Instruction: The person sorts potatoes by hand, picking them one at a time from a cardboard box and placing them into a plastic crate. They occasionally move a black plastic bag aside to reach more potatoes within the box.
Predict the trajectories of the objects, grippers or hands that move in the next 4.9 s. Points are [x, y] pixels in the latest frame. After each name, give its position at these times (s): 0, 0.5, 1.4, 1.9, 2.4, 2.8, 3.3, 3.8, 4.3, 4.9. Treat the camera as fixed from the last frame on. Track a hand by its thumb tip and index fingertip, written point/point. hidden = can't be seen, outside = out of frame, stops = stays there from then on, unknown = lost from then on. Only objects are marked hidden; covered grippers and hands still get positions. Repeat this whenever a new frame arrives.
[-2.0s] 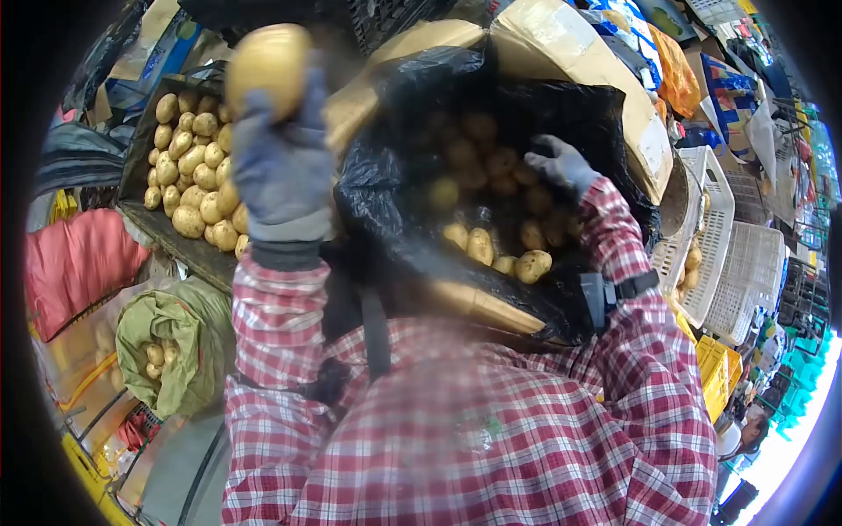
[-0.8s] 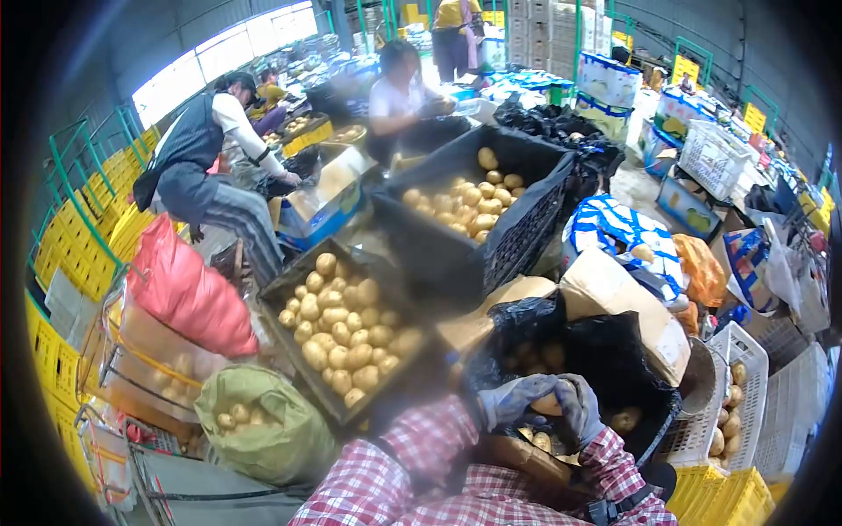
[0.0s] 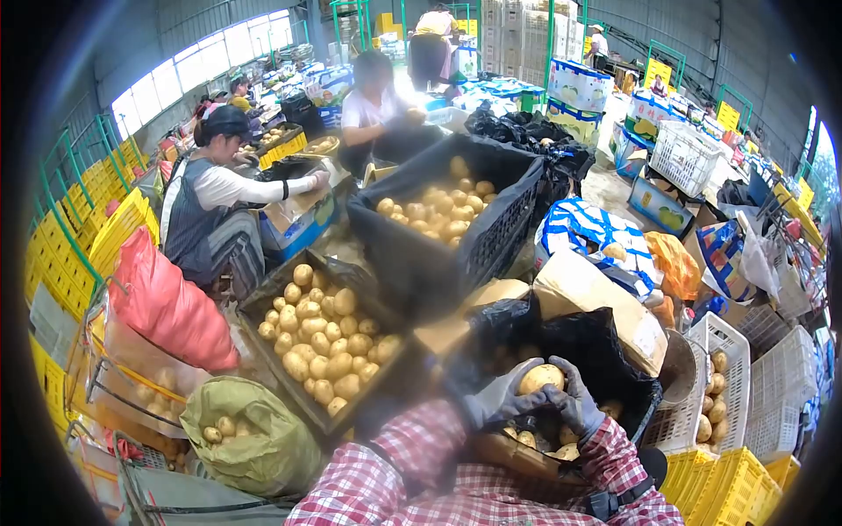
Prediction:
yellow potato with a dark mark: [541, 381] [527, 371] hidden hidden hidden hidden hidden hidden hidden hidden
round potato with dark patches: hidden hidden hidden hidden [479, 397] [483, 404] [566, 371] [556, 382] [554, 384] [535, 405]
black plastic bag: [555, 379] [555, 379] [555, 379] [555, 379] [555, 379] [555, 379] [555, 379] [555, 379] [555, 379] [538, 384]
left hand: [545, 398]/[543, 363] [531, 375]/[530, 352] [502, 329]/[502, 315] [496, 315]/[501, 305] [458, 302]/[463, 289] [468, 303]/[470, 293] [555, 387]/[568, 362] [547, 401]/[558, 363] [534, 362]/[534, 357] [527, 340]/[521, 314]
right hand: [547, 388]/[554, 359] [547, 367]/[544, 351] [487, 413]/[489, 400] [474, 417]/[474, 402] [494, 400]/[487, 382] [480, 406]/[479, 388] [574, 380]/[567, 364] [562, 393]/[565, 369] [543, 398]/[562, 367] [527, 423]/[536, 386]

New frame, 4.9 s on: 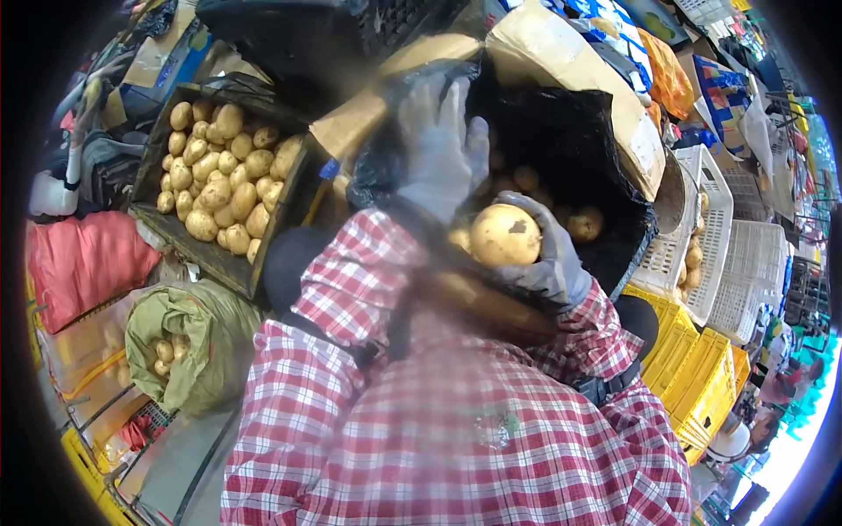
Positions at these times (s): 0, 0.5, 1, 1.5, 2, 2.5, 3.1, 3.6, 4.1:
round potato with dark patches: [505, 237] [528, 231] [526, 236] [530, 237] [500, 228] [471, 210] [214, 169] hidden hidden
left hand: [486, 125]/[473, 83] [512, 177]/[500, 154] [535, 232]/[515, 210] [521, 233]/[514, 207] [507, 205]/[531, 226] [475, 204]/[488, 177] [191, 193]/[219, 142] [390, 140]/[416, 125] [460, 171]/[477, 177]
right hand: [495, 271]/[504, 202] [513, 262]/[535, 195] [508, 266]/[533, 202] [510, 278]/[536, 200] [513, 246]/[509, 178] [485, 214]/[483, 165] [534, 203]/[526, 182] [490, 185]/[502, 161] [469, 184]/[479, 157]

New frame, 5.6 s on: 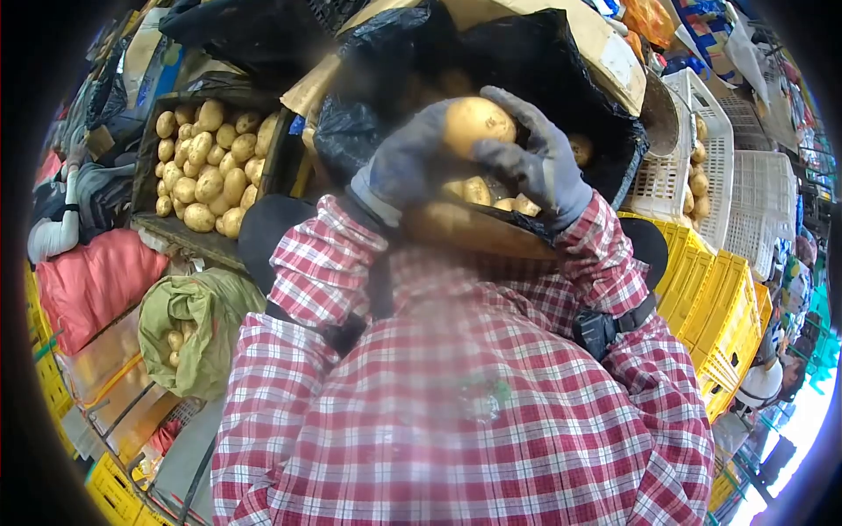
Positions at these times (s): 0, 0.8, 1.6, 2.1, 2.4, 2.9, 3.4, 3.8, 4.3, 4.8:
smooth golden potato: [478, 128] [240, 98] hidden hidden hidden hidden hidden hidden hidden hidden
large oval brownish potato: hidden hidden [473, 129] [507, 178] [510, 170] [696, 182] [715, 188] hidden hidden hidden
left hand: [441, 119]/[480, 108] [211, 126]/[257, 77] [394, 133]/[417, 125] [487, 183]/[487, 137] [494, 180]/[491, 132] [478, 147]/[480, 133] [476, 148]/[481, 141] [393, 93]/[409, 83] [374, 97]/[395, 98] [406, 103]/[398, 82]
right hand: [485, 145]/[487, 101] [494, 98]/[492, 79] [474, 129]/[485, 116] [503, 209]/[520, 146] [515, 193]/[532, 140] [696, 190]/[705, 176] [712, 195]/[727, 193] [600, 105]/[592, 96] [459, 170]/[461, 149] [516, 125]/[487, 94]

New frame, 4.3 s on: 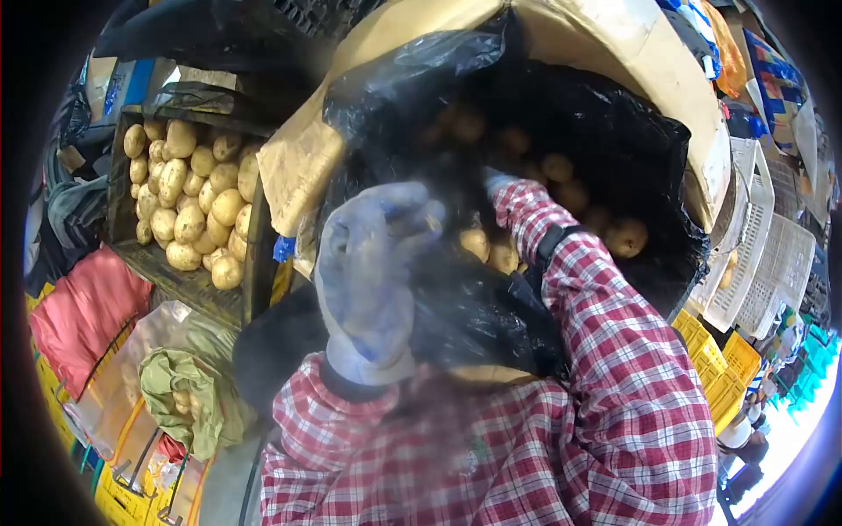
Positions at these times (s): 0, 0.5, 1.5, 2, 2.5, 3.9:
large round speckled potato: hidden [558, 239] [557, 341] [767, 278] hidden hidden
left hand: [357, 223]/[395, 192] [415, 245]/[398, 176] [520, 336]/[538, 275] [348, 238]/[388, 167] [292, 205]/[325, 152] [539, 417]/[583, 317]
right hand: [477, 194]/[480, 164] [589, 287]/[544, 175] [544, 407]/[597, 284] [773, 299]/[768, 265] [467, 140]/[484, 123] [597, 420]/[624, 295]

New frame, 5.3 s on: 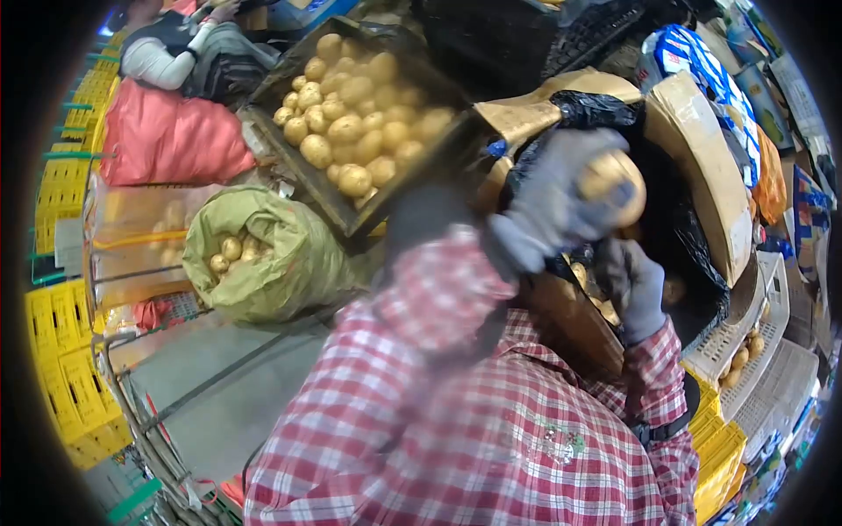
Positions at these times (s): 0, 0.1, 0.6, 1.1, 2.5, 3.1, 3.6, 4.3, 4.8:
pale scuffed potato: [610, 188] [523, 115] hidden hidden hidden hidden hidden hidden hidden
yellow potato with dark spots: hidden hidden hidden [600, 197] [653, 213] [653, 265] [605, 174] hidden hidden
round spotted yellow potato: hidden hidden hidden hidden hidden hidden hidden [606, 198] [655, 249]
left hand: [629, 198]/[615, 143] [538, 126]/[518, 76] [394, 136]/[390, 121] [508, 117]/[511, 112] [571, 152]/[559, 94] [634, 280]/[671, 248] [613, 170]/[603, 138] [550, 105]/[534, 84] [630, 227]/[635, 202]
right hand: [607, 257]/[606, 249] [628, 233]/[620, 237] [554, 184]/[562, 180] [613, 188]/[599, 193] [661, 226]/[651, 187] [664, 294]/[662, 244] [658, 213]/[659, 212] [594, 200]/[596, 189] [677, 268]/[660, 219]

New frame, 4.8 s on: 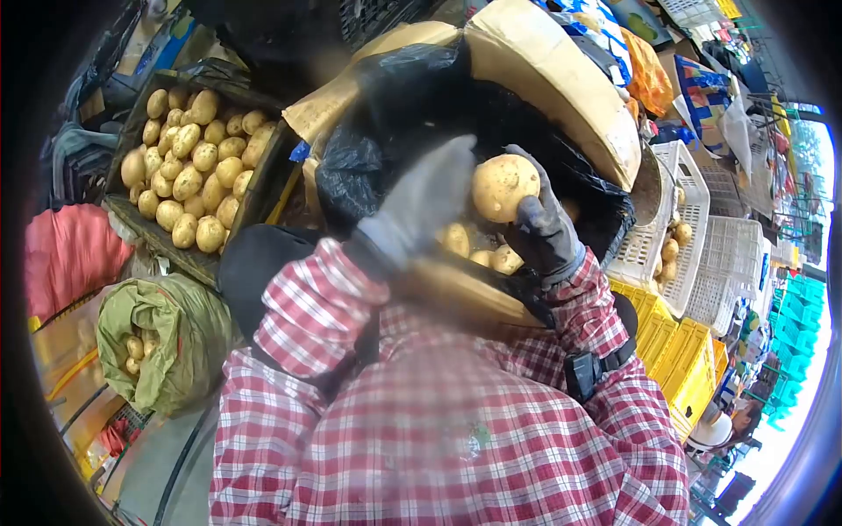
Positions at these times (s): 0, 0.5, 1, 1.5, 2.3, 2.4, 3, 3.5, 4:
round spotted yellow potato: [505, 188] [436, 166] [188, 187] hidden hidden hidden hidden hidden hidden
long oval potato: hidden hidden hidden hidden hidden hidden hidden [480, 227] [504, 190]
left hand: [465, 175]/[471, 144] [453, 194]/[440, 116] [191, 180]/[181, 173] [185, 152]/[169, 147] [222, 227]/[219, 227] [221, 226]/[218, 226] [298, 108]/[316, 86] [434, 151]/[433, 148] [432, 146]/[437, 144]
right hand: [537, 202]/[505, 152] [453, 192]/[454, 121] [281, 99]/[280, 76] [279, 113]/[276, 89] [284, 118]/[281, 100] [279, 118]/[277, 100] [488, 180]/[484, 175] [482, 226]/[475, 215] [515, 183]/[490, 184]

